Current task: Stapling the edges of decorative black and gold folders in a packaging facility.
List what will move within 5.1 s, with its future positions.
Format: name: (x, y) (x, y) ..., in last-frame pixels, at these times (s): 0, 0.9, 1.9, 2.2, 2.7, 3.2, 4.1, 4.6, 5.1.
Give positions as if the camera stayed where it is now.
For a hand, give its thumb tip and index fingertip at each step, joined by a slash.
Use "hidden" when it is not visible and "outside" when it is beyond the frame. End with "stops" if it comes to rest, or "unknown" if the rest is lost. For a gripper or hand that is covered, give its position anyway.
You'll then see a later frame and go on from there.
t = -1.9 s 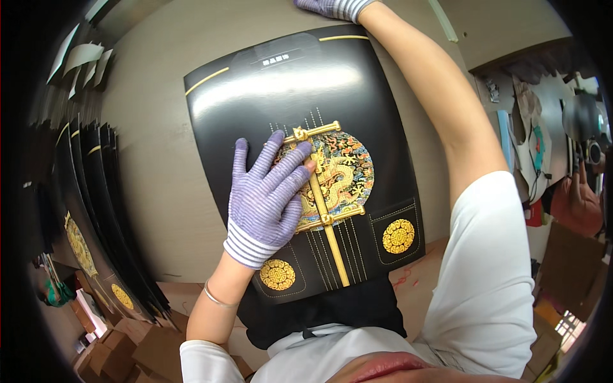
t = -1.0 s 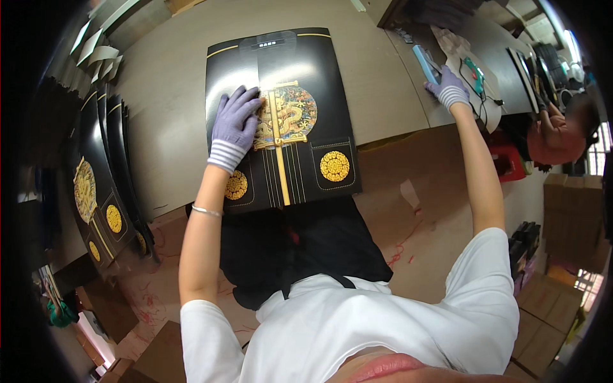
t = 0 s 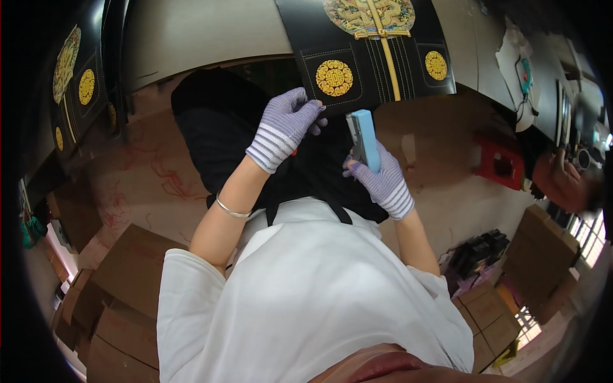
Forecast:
light blue plier stapler: (365, 140) (357, 134) (366, 127) (478, 165) (406, 129) (410, 161) (374, 153) (381, 127) (444, 130)
black and gold dragon folder: (369, 11) (366, 12) (343, 14) (322, 11) (321, 11) (328, 9) (329, 39) (321, 39) (366, 8)
left hand: (320, 103)/(324, 107) (314, 99)/(320, 100) (278, 100)/(285, 101) (293, 107)/(317, 98) (348, 87)/(353, 92) (310, 92)/(313, 90) (326, 93)/(318, 101) (300, 112)/(298, 114) (324, 69)/(324, 64)
right hand: (349, 162)/(354, 154) (338, 157)/(352, 149) (353, 152)/(364, 145) (442, 173)/(450, 139) (382, 140)/(386, 131) (391, 178)/(394, 170) (359, 182)/(362, 169) (367, 152)/(376, 147) (427, 135)/(424, 134)

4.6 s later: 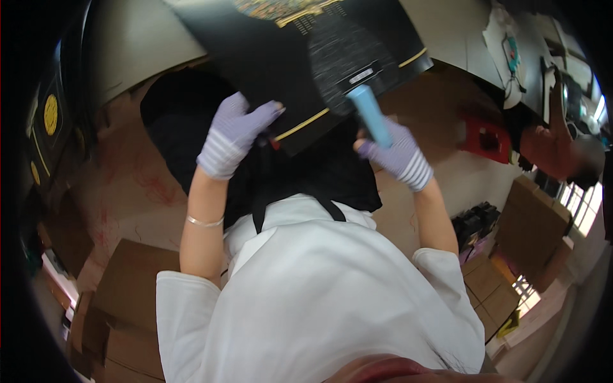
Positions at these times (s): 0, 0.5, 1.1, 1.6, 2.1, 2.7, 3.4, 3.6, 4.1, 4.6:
light blue plier stapler: (370, 116) (434, 115) (405, 104) (360, 128) (359, 139) (339, 130) (399, 125) (406, 122) (373, 108) (430, 134)
black and gold dragon folder: (297, 24) outside (439, 19) stops
black and gold dragon folder: hidden hidden hidden (87, 96) outside outside outside outside outside (319, 45)
left hand: (280, 105)/(277, 108) (303, 56)/(303, 50) (80, 132)/(65, 123) (127, 187)/(131, 182) (162, 169)/(168, 154) (288, 93)/(294, 99) (259, 101)/(288, 93) (317, 78)/(326, 84) (322, 102)/(324, 99) (210, 105)/(236, 85)
right hand: (356, 143)/(364, 137) (418, 120)/(414, 119) (389, 114)/(384, 104) (339, 151)/(337, 139) (340, 166)/(341, 153) (324, 161)/(331, 149) (375, 146)/(380, 139) (379, 133)/(384, 127) (350, 126)/(351, 133) (422, 137)/(416, 125)

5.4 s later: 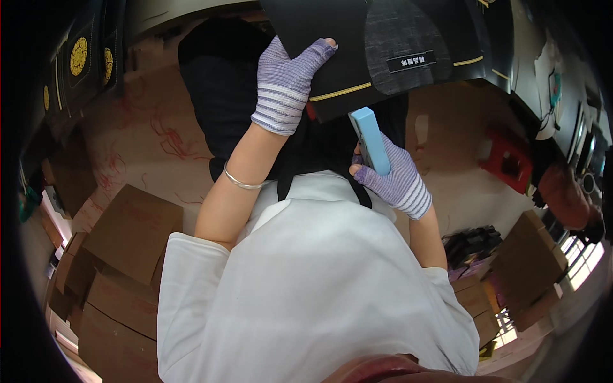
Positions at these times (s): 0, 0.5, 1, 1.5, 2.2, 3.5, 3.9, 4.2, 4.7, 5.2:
light blue plier stapler: (370, 141) (362, 123) (468, 122) (469, 142) (430, 117) (459, 105) (429, 153) (472, 155) (485, 141) (414, 132)
black and gold dragon folder: (369, 14) (362, 11) outside (515, 51) stops
black and gold dragon folder: hidden hidden hidden hidden (104, 9) outside outside (386, 27) (401, 7) (370, 5)
left hand: (333, 46)/(322, 36) (321, 48)/(314, 35) (341, 17)/(334, 4) unknown
right hand: (346, 169)/(361, 154) (345, 151)/(357, 146) (450, 123)/(445, 120) (458, 135)/(453, 128) (411, 123)/(407, 112) (435, 107)/(429, 111) (414, 159)/(420, 149) (453, 160)/(451, 144) (473, 141)/(471, 125) (393, 151)/(402, 139)

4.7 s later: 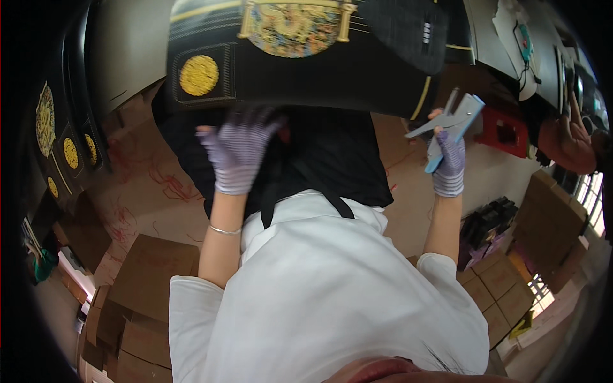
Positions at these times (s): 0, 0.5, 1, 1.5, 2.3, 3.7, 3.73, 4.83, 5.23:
light blue plier stapler: (452, 126) (370, 141) (338, 130) (417, 90) (479, 151) (376, 137) (374, 135) (463, 156) (427, 131)
black and gold dragon folder: (302, 29) (279, 36) (283, 36) (263, 33) (462, 31) stops
black and gold dragon folder: (45, 118) (45, 118) (45, 118) (45, 118) (45, 118) outside outside (329, 25) (317, 21)
left hand: (202, 129)/(245, 94) (290, 107)/(285, 100) (279, 107)/(276, 102) (245, 129)/(244, 118) (89, 56)/(80, 55) (329, 86)/(332, 82) (331, 88)/(334, 84) (230, 98)/(236, 85) (259, 107)/(292, 82)
right hand: (438, 131)/(434, 113) (353, 167)/(362, 151) (331, 153)/(346, 146) (397, 103)/(402, 105) (449, 160)/(448, 127) (358, 165)/(362, 146) (355, 163)/(360, 144) (446, 157)/(442, 144) (414, 141)/(404, 123)

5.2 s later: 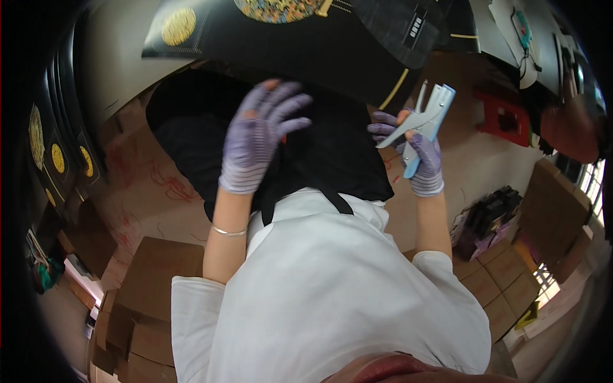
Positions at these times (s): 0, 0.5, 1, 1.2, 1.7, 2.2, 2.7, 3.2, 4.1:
light blue plier stapler: (425, 123) (373, 133) (340, 126) (332, 123) (409, 74) (470, 123) (412, 93) (406, 102) (361, 129)
black and gold dragon folder: (297, 14) (294, 28) (280, 37) (277, 34) (246, 29) outside (460, 15) stops
black and gold dragon folder: (36, 136) (36, 136) (36, 136) (36, 136) (36, 136) (36, 136) (36, 136) (59, 136) outside
left hand: (242, 109)/(278, 80) (308, 102)/(305, 95) (288, 109)/(286, 102) (283, 110)/(281, 106) (236, 142)/(233, 119) outside (98, 159)/(81, 153) (73, 207)/(73, 218) (292, 84)/(292, 70)
right hand: (411, 134)/(400, 115) (356, 162)/(361, 143) (325, 159)/(343, 144) (321, 155)/(341, 143) (394, 95)/(401, 103) (452, 123)/(449, 117) (396, 105)/(392, 96) (388, 116)/(385, 107) (347, 158)/(350, 141)

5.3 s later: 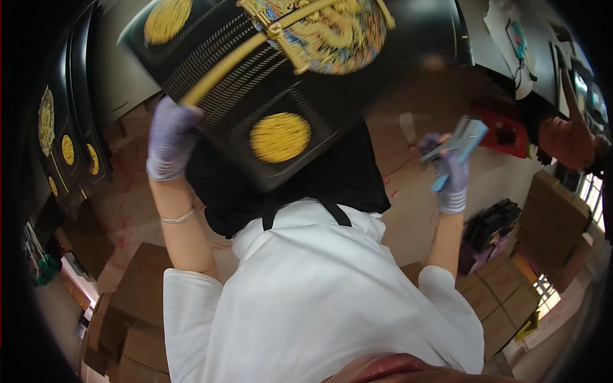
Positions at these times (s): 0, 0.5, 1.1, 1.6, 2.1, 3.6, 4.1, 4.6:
light blue plier stapler: (458, 147) (389, 145) (336, 152) (422, 105) (458, 134) (355, 133) (349, 154) (332, 146)
black and gold dragon folder: (306, 40) (275, 47) (273, 59) (277, 51) outside (442, 12) stops
black and gold dragon folder: (46, 120) (46, 120) (46, 120) (46, 120) (46, 120) (118, 57) (324, 19) (327, 26)
left hand: (180, 108)/(200, 84) (308, 131)/(305, 127) (295, 124)/(292, 120) (261, 140)/(259, 130) (343, 4)/(331, 0) (121, 161)/(117, 150) (290, 106)/(282, 89) (291, 113)/(285, 99)
right hand: (441, 150)/(439, 139) (370, 161)/(366, 143) (322, 181)/(341, 173) (402, 119)/(408, 127) (441, 133)/(438, 125) (340, 159)/(342, 140) (330, 178)/(336, 162) (313, 170)/(329, 165)

